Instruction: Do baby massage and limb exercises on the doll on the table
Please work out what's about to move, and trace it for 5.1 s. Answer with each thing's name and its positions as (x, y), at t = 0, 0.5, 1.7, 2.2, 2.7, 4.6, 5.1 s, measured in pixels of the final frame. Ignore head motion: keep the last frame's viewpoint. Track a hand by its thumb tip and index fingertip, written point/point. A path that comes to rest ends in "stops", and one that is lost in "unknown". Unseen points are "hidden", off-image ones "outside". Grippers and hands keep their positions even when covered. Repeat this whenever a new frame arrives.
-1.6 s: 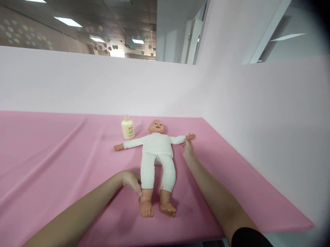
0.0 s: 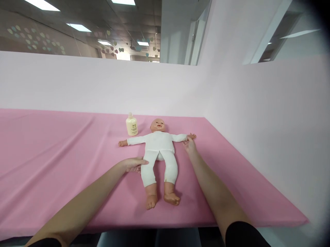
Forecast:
left hand: (150, 163)/(148, 164) (156, 139)/(150, 144) (190, 134)/(188, 138) (192, 134)/(188, 140) (188, 134)/(189, 137) (193, 136)/(188, 137) (189, 131)/(187, 134)
right hand: (187, 136)/(189, 133) (193, 133)/(187, 132) (189, 134)/(187, 133) (192, 134)/(187, 134) (187, 135)/(187, 133) unknown

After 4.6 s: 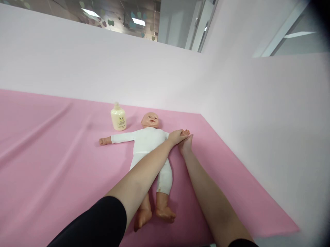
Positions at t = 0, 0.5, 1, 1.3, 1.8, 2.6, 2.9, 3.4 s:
left hand: (190, 136)/(184, 136) (185, 129)/(183, 133) (182, 129)/(185, 128) (187, 131)/(186, 132) (185, 130)/(185, 134) unknown

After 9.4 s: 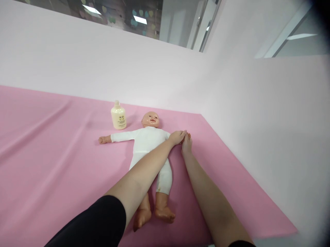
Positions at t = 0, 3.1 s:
left hand: (186, 131)/(187, 137) (187, 138)/(185, 135)
right hand: (186, 132)/(183, 135) (194, 134)/(190, 133)

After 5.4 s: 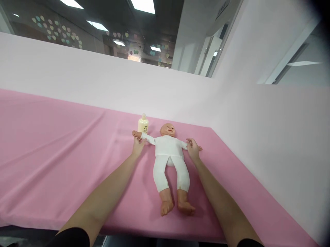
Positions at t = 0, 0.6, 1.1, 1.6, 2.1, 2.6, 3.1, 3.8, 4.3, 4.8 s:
right hand: (187, 142)/(186, 140) (145, 143)/(143, 137) (150, 147)/(146, 143) (150, 141)/(147, 142) (151, 143)/(146, 140) (150, 146)/(146, 141) (149, 145)/(146, 141) (149, 145)/(147, 143) (150, 144)/(146, 140) (150, 144)/(146, 139)

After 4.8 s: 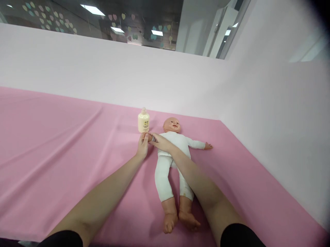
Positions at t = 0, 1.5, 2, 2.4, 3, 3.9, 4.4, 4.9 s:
left hand: (148, 134)/(150, 135) (139, 131)/(139, 134) (131, 133)/(133, 134) (133, 140)/(136, 136) (134, 141)/(137, 137) (163, 169)/(170, 171) (169, 186)/(180, 189) (174, 184)/(184, 190)
right hand: (151, 142)/(147, 137) (149, 146)/(146, 135) (149, 146)/(146, 136) (150, 150)/(146, 142) (163, 175)/(157, 166) (169, 216)/(154, 195) (167, 239)/(164, 214) (170, 244)/(172, 226)

